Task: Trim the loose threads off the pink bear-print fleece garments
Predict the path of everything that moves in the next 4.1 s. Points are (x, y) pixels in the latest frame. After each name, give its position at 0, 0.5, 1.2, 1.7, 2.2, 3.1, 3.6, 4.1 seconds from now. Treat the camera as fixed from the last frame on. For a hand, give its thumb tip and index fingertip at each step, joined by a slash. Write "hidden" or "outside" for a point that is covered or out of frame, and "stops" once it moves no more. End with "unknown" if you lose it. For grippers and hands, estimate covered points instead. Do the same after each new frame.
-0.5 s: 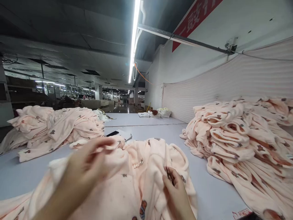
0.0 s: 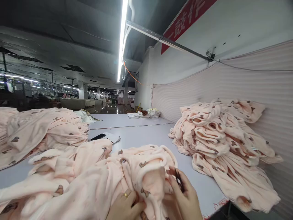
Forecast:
black thread snips: (179, 180) (169, 169) (165, 177) (168, 174) (170, 172) (186, 188) (184, 172) (183, 161)
pink bear-print fleece garment: (114, 186) (111, 179) (107, 185) (107, 199) (87, 215) (110, 197) (103, 201) (105, 210)
left hand: outside/(144, 210) (147, 186)/(144, 170) (146, 170)/(152, 163) outside/(105, 214) (135, 218)/(141, 185) unknown
right hand: (170, 179)/(168, 171) (161, 166)/(161, 159) (155, 172)/(155, 160) unknown

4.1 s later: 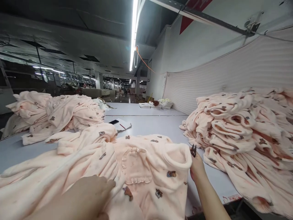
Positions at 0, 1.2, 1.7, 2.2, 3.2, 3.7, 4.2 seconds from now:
black thread snips: (193, 151) (199, 184) (189, 165) (182, 176) (156, 180) (159, 183) (150, 183)
pink bear-print fleece garment: (117, 177) (137, 162) (128, 168) (129, 167) (117, 169) (114, 170) (117, 167)
left hand: (98, 206)/(107, 201) (176, 204)/(174, 176) unknown
right hand: (185, 147)/(184, 146) (190, 174)/(190, 187) (181, 160)/(177, 156) (173, 169)/(168, 167) (151, 177)/(149, 182) (151, 182)/(151, 179) (150, 183)/(147, 177)

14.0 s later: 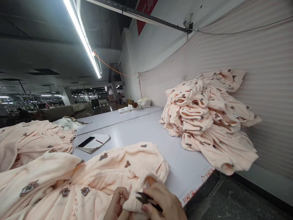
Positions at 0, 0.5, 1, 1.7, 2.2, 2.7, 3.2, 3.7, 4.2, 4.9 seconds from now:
black thread snips: (148, 200) (152, 204) (156, 207) (159, 211) (175, 175) (169, 169) (163, 167) (161, 168) (160, 169) (156, 168)
pink bear-print fleece garment: (96, 189) (97, 186) (99, 193) (98, 192) (101, 186) (113, 174) (112, 177) (111, 173) (107, 175) (104, 176)

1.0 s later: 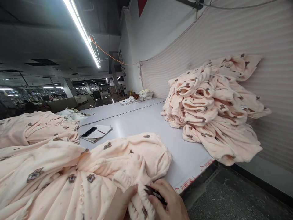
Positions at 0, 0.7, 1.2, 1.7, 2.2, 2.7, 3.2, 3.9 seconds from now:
black thread snips: (155, 194) (157, 198) (174, 165) (169, 160) (163, 157) (160, 159) (159, 159) (155, 159)
pink bear-print fleece garment: (98, 180) (99, 179) (102, 173) (113, 163) (112, 165) (110, 162) (106, 164) (103, 165)
right hand: (154, 197)/(149, 189) (155, 199)/(151, 188) (167, 163)/(166, 165) (161, 160)/(157, 157) (159, 154)/(157, 153) (158, 161)/(152, 155) (156, 160)/(151, 157) (156, 160)/(148, 157)

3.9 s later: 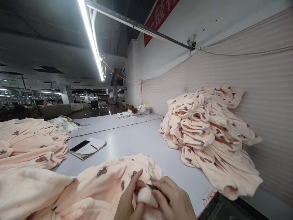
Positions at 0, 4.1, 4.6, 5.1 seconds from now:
black thread snips: (157, 190) hidden (162, 184) (158, 186)
pink bear-print fleece garment: (98, 196) (110, 192) (105, 194) (101, 196)
left hand: (142, 199)/(143, 174) (155, 197)/(155, 183) (131, 210)/(141, 187) (143, 191)/(144, 181)

